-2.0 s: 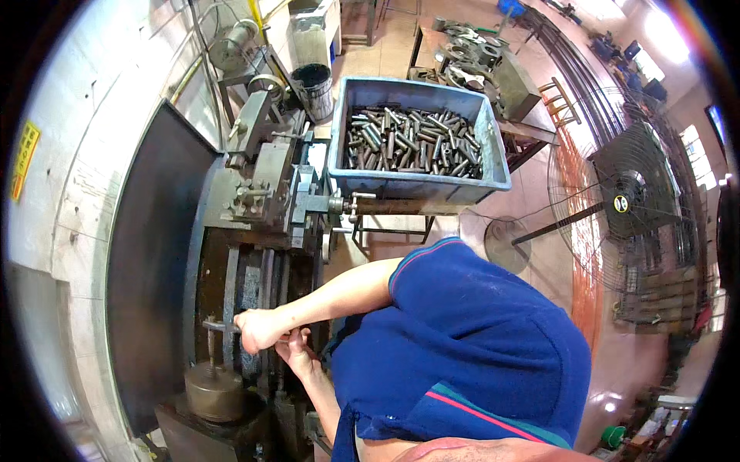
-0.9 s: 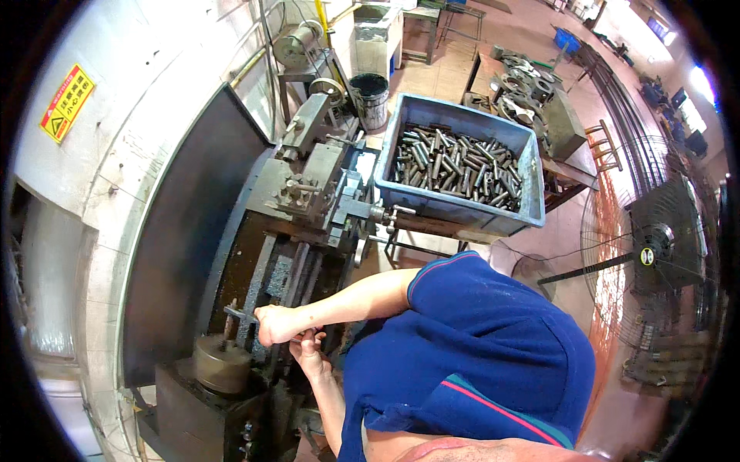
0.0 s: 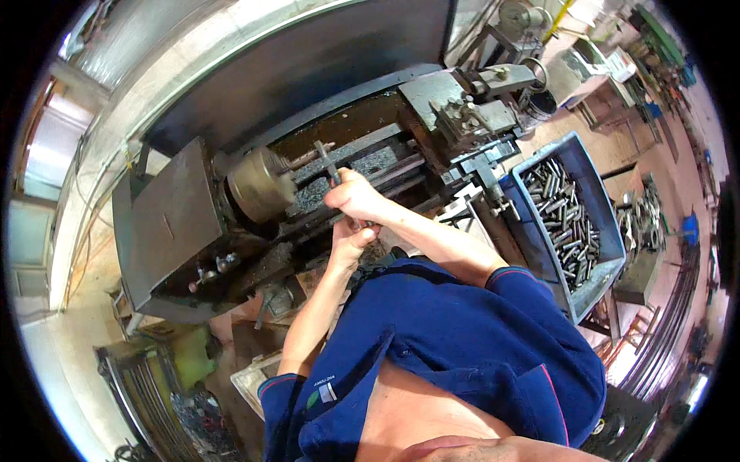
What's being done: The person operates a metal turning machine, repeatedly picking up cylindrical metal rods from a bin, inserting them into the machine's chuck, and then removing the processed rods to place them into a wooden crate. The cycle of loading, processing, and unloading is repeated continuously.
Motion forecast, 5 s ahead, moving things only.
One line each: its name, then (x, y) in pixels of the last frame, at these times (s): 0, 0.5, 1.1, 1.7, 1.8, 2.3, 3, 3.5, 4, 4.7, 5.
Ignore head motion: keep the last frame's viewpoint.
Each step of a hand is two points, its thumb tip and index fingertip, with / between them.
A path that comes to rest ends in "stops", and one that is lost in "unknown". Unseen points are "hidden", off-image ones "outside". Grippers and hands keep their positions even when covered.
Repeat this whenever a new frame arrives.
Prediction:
red-and-black handled pliers: (335, 177) (389, 175) (482, 235) (562, 250) (539, 263) (437, 311) (415, 336) (387, 349) (381, 361) (398, 343) (408, 307)
short metal rod: (312, 155) (371, 137) (508, 210) hidden hidden hidden hidden hidden hidden hidden hidden
short metal rod: hidden hidden hidden hidden hidden hidden hidden (318, 410) (347, 367) (368, 339) (384, 289)
left hand: (375, 230)/(371, 216) (411, 236)/(400, 215) (449, 284)/(440, 236) (431, 298)/(423, 283) (428, 302)/(419, 287) (321, 413)/(308, 410) (352, 403)/(352, 400) (314, 421)/(315, 418) (342, 381)/(339, 374) (355, 348)/(356, 341) (369, 340)/(366, 327)
right hand: (332, 195)/(336, 189) (380, 188)/(382, 179) (470, 240)/(463, 220) (583, 250)/(563, 233) (563, 258)/(535, 244) (443, 302)/(421, 306) (413, 327)/(398, 330) (398, 353)/(383, 353) (395, 378)/(385, 367) (405, 362)/(407, 358) (407, 324)/(400, 317)

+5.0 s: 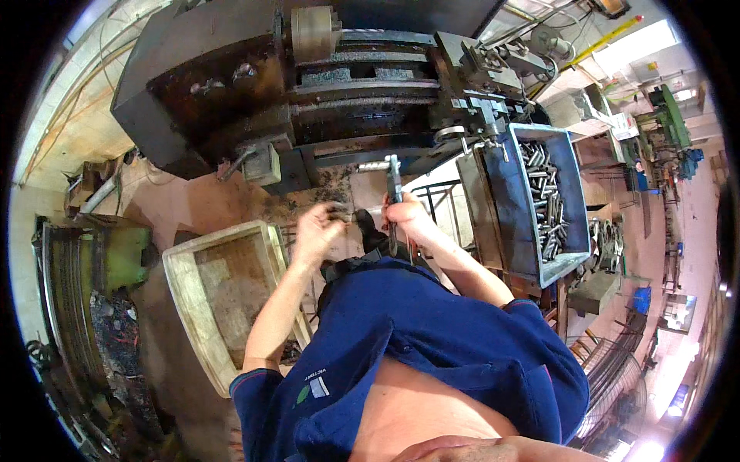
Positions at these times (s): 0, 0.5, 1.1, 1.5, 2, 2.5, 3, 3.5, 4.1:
red-and-black handled pliers: (395, 194) (413, 91) (409, 64) (382, 65) (370, 67) (387, 63) (383, 60) (371, 61) (389, 61)
short metal rod: (378, 166) (401, 61) (395, 41) (364, 43) (353, 44) (373, 39) (369, 38) (357, 38) (374, 38)
left hand: (343, 221)/(343, 208) (424, 143)/(415, 126) (429, 106)/(419, 99) (406, 107)/(397, 102) (398, 115)/(391, 106) (403, 107)/(399, 104) (400, 99)/(394, 104) (391, 106)/(388, 102) (409, 103)/(403, 100)
right hand: (389, 211)/(384, 205) (402, 98)/(403, 95) (400, 74)/(403, 72) (373, 76)/(377, 76) (366, 78)/(367, 72) (378, 73)/(381, 69) (373, 69)/(375, 71) (364, 69)/(365, 70) (380, 69)/(384, 70)

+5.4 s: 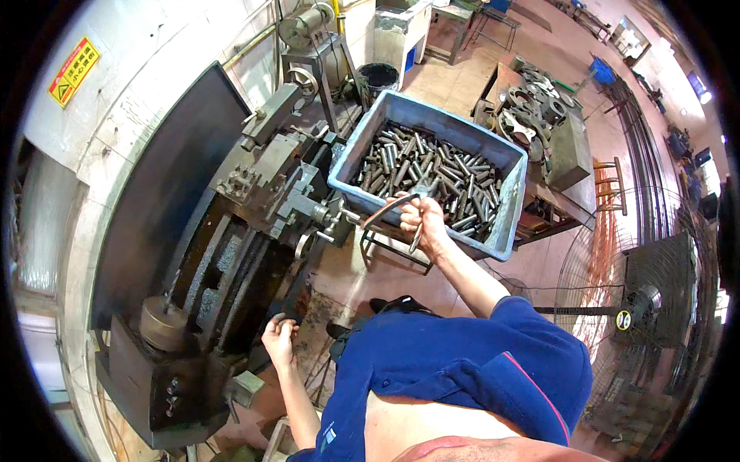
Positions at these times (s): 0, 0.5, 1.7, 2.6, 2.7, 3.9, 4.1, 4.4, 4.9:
red-and-black handled pliers: (409, 206) (346, 297) (321, 364) (308, 417) (306, 415) (271, 301) (249, 272) (226, 253) (212, 267)
short metal rod: hidden hidden (352, 441) (280, 439) (276, 435) (237, 287) (217, 262) (198, 249) (187, 266)
left hand: (287, 320)/(284, 312) (299, 364)/(292, 357) (357, 448)/(350, 446) (290, 451)/(283, 449) (286, 446)/(279, 444) (314, 350)/(299, 328) (299, 305)/(277, 289) (270, 280)/(260, 260) (257, 288)/(248, 271)
right hand: (415, 201)/(402, 196) (352, 302)/(334, 299) (313, 357)/(310, 362) (324, 419)/(321, 416) (323, 421)/(322, 416) (271, 313)/(268, 308) (250, 287)/(250, 280) (231, 270)/(229, 260) (217, 282)/(218, 274)

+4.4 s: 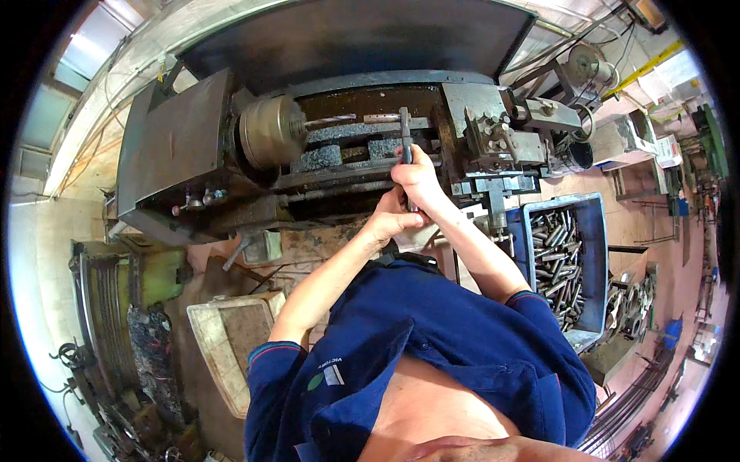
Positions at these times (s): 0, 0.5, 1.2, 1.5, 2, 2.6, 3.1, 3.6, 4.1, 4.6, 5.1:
red-and-black handled pliers: (407, 152) (380, 145) (370, 148) (366, 149) (357, 150) (363, 143) (353, 150) (418, 176) (491, 272) (531, 286) (423, 311)
short metal rod: (386, 118) (358, 115) (352, 120) (348, 120) (337, 122) (338, 118) (333, 123) (418, 133) (525, 264) hidden hidden
left hand: (423, 221)/(421, 189) (404, 213)/(402, 184) (385, 218)/(387, 193) (384, 218)/(384, 199) (381, 221)/(384, 195) (377, 207)/(378, 198) (376, 219)/(378, 196) (408, 248)/(409, 215) (439, 307)/(461, 265) (384, 289)/(384, 274) (282, 330)/(274, 317)
right hand: (396, 169)/(399, 158) (370, 162)/(376, 154) (354, 168)/(362, 162) (355, 169)/(361, 161) (348, 168)/(356, 163) (350, 163)/(355, 160) (343, 171)/(351, 164) (402, 187)/(407, 176) (477, 273)/(480, 263) (547, 293)/(532, 271) (442, 312)/(418, 292)

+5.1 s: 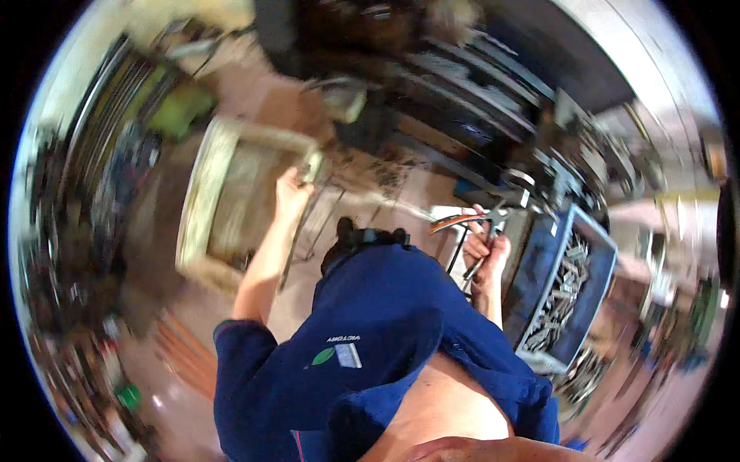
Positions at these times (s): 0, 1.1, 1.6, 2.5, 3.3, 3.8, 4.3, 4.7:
red-and-black handled pliers: (479, 226) (421, 203) (427, 201) (382, 186) (416, 191) (499, 133) (522, 100) (505, 83)
short metal rod: hidden hidden hidden (355, 152) (407, 158) (505, 102) (520, 74) (502, 58)
left hand: (310, 185)/(310, 168) (231, 255)/(228, 253) (242, 254)/(237, 253) (340, 154)/(342, 150) (396, 144)/(400, 143) (475, 184)/(482, 164) (523, 142)/(516, 132) (506, 127)/(503, 119)
right hand: (501, 231)/(479, 209) (438, 192)/(417, 186) (443, 193)/(421, 187) (380, 212)/(379, 203) (403, 208)/(406, 201) (486, 135)/(490, 132) (508, 107)/(511, 100) (493, 91)/(496, 89)

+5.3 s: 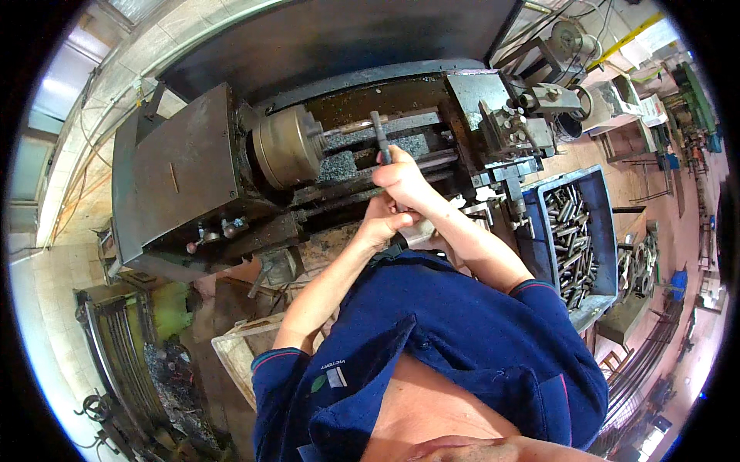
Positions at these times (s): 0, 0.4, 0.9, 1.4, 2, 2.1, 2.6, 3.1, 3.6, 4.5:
red-and-black handled pliers: (384, 154) (383, 153) (367, 154) (385, 151) (420, 151) (431, 164) (495, 234) (562, 255) (475, 282) (390, 317)
short metal rod: (363, 125) (362, 124) (346, 126) (363, 122) (407, 117) (422, 124) (511, 211) hidden hidden hidden
left hand: (416, 218)/(412, 193) (409, 220)/(408, 199) (397, 220)/(395, 202) (414, 217)/(411, 197) (427, 224)/(429, 207) (437, 238)/(439, 218) (459, 287)/(456, 243) (487, 290)/(485, 269) (346, 320)/(336, 307) (312, 391)/(309, 392)
right hand: (377, 174)/(380, 165) (374, 175)/(378, 167) (360, 174)/(365, 168) (376, 169)/(379, 163) (405, 166)/(412, 161) (417, 180)/(424, 168) (477, 247)/(480, 226) (572, 254)/(563, 244) (497, 280)/(465, 263) (395, 316)/(380, 302)

